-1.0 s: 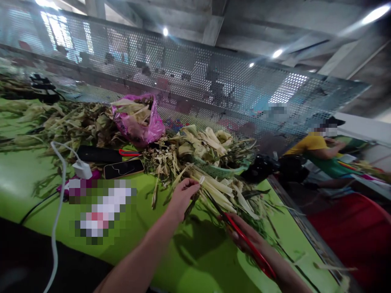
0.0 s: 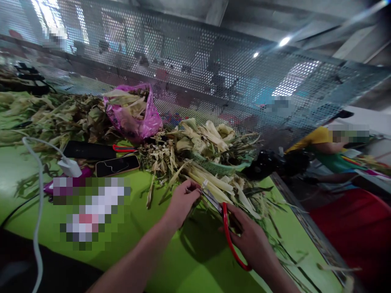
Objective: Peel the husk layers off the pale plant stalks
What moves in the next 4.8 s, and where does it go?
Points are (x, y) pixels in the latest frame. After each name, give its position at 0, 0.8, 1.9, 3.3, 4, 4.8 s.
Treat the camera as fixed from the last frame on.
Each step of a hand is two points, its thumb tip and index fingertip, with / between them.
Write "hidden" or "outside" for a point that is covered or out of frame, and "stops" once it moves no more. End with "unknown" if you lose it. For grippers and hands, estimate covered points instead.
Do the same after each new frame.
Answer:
scissors with red and yellow handles: (225, 214) (233, 217) (233, 221) (236, 194) (233, 190) (232, 193)
pale husk-covered plant stalk: (207, 197) (212, 200) (215, 207) (220, 206) (219, 207) (218, 209)
left hand: (202, 191)/(202, 191) (205, 191)/(205, 192) (213, 200)/(211, 199) (210, 206)/(220, 206) (218, 201)/(211, 198) (211, 196)/(210, 195)
right hand: (220, 224)/(221, 205) (230, 233)/(226, 209) (230, 238)/(223, 212) (225, 196)/(225, 184) (221, 203)/(226, 187) (221, 205)/(225, 187)

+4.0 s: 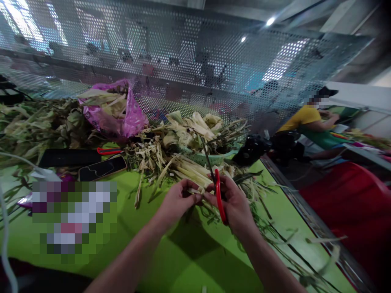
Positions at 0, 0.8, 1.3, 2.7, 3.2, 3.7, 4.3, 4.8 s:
scissors with red and yellow handles: (217, 179) (217, 182) hidden (227, 193) (223, 188) (235, 193) (226, 184) (231, 204)
pale husk-covered plant stalk: (205, 198) (203, 200) (200, 196) (204, 201) (205, 203) (210, 202) (200, 198) (191, 193)
left hand: (202, 193)/(197, 190) (196, 187)/(196, 187) (194, 186)/(193, 185) (200, 193)/(192, 178) (198, 196)/(193, 178) (209, 198)/(204, 189) (196, 188)/(190, 185) (182, 177)/(180, 177)

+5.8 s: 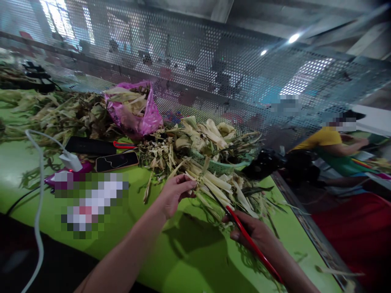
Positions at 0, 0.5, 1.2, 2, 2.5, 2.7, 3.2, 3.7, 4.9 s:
scissors with red and yellow handles: (234, 216) (244, 209) (231, 212) (228, 220) (228, 220) (239, 213) (260, 226) (263, 229) (263, 229)
pale husk-covered plant stalk: (203, 199) (204, 200) (207, 202) (204, 200) (204, 200) (205, 200) (211, 208) (210, 201) (212, 203)
left hand: (197, 183)/(193, 184) (199, 184)/(196, 186) (201, 186)/(200, 189) (202, 187)/(199, 189) (203, 186)/(200, 189) (198, 183)/(199, 186) (203, 194)/(204, 184) (209, 193)/(204, 192) (212, 197)/(207, 199)
right hand: (227, 229)/(223, 223) (240, 228)/(233, 210) (226, 228)/(219, 210) (215, 220)/(210, 216) (215, 220)/(210, 213) (229, 221)/(228, 212) (262, 222)/(255, 209) (213, 201)/(210, 200) (213, 207)/(211, 207)

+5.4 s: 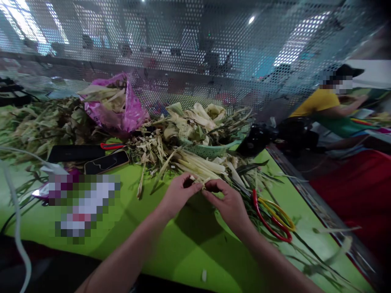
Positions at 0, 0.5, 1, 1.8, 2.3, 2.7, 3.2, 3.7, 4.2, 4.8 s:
left hand: (204, 183)/(198, 185) (204, 185)/(202, 185) (202, 183)/(201, 176) (202, 181)/(200, 179) (199, 179)/(200, 178) (194, 176)/(192, 172) (205, 188)/(203, 180) (191, 173)/(187, 169) (200, 183)/(198, 176) (191, 174)/(186, 171)
right hand: (203, 190)/(205, 187) (207, 188)/(208, 193) (205, 189)/(205, 188) (204, 189)/(205, 188) (207, 185)/(206, 190) (205, 186)/(204, 186) (209, 186)/(209, 191) (206, 187)/(206, 190) (211, 183)/(212, 186) (206, 188)/(206, 187)

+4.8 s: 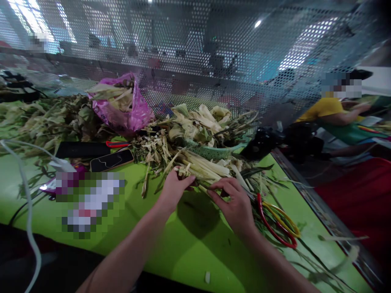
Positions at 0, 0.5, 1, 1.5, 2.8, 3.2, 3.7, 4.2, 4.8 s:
left hand: (197, 176)/(191, 172) (200, 178)/(194, 174) (198, 177)/(193, 172) (197, 177)/(191, 171) (204, 192)/(205, 182) (204, 196)/(208, 181) (209, 186)/(207, 182) (207, 184)/(203, 186) (207, 181)/(202, 185)
right hand: (211, 190)/(212, 189) (205, 201)/(199, 201) (211, 190)/(210, 188) (207, 194)/(206, 195) (210, 189)/(209, 186) (210, 190)/(212, 191) (208, 192)/(211, 193) (208, 192)/(209, 193) (208, 194)/(210, 196)

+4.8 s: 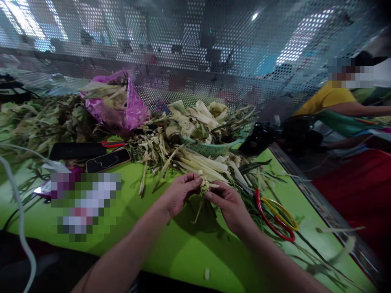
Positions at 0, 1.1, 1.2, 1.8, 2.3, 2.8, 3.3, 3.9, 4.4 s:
left hand: (204, 179)/(200, 183) (198, 175)/(196, 176) (197, 173)/(196, 175) (194, 170)/(198, 173) (199, 176)/(199, 172) (201, 178)/(201, 171) (183, 164)/(182, 163) (159, 131)/(155, 132) (152, 128)/(151, 130)
right hand: (205, 192)/(207, 193) (205, 188)/(205, 193) (205, 187)/(206, 193) (205, 187)/(205, 191) (207, 185)/(205, 187) (204, 188)/(204, 189) (219, 178)/(218, 194) (226, 175)/(217, 168) (237, 170)/(237, 159)

